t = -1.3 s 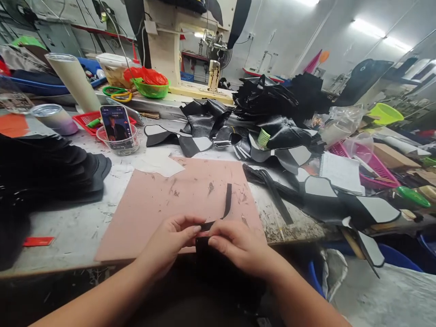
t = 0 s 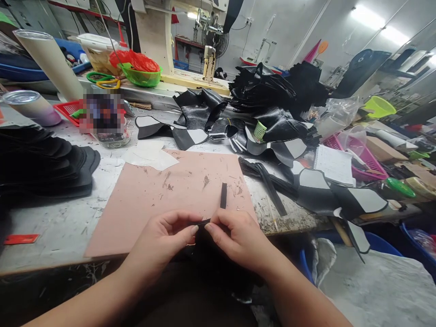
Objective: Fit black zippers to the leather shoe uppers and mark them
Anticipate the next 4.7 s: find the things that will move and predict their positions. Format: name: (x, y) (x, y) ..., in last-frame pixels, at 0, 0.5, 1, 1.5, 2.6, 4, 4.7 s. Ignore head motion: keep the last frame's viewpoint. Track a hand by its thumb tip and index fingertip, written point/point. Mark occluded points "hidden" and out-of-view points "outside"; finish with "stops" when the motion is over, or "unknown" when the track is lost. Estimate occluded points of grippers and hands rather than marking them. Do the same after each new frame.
black zipper strip: (204, 223) (208, 226) (209, 227) (217, 221) (217, 219) (229, 215) (237, 213)
black leather shoe upper: (221, 265) (224, 267) (226, 269) (230, 268) (231, 266) (240, 262) (245, 260)
left hand: (202, 227)/(201, 219) (205, 233)/(205, 218) (205, 235)/(205, 238) (204, 233)/(204, 239) (202, 235)/(215, 242) (219, 231)/(208, 235) (228, 227)/(216, 229)
right hand: (209, 226)/(216, 238) (213, 232)/(217, 240) (215, 232)/(215, 238) (220, 234)/(226, 238) (222, 229)/(226, 238) (232, 223)/(237, 231) (246, 220)/(256, 233)

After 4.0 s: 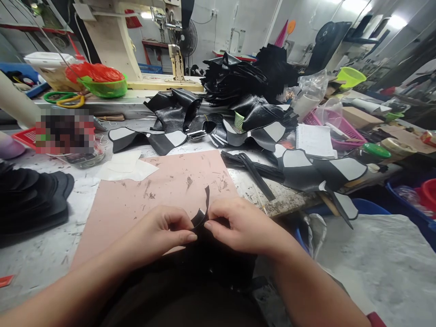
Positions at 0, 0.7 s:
left hand: (195, 235)/(186, 241) (202, 229)/(192, 234)
right hand: (208, 223)/(215, 230) (219, 219)/(229, 230)

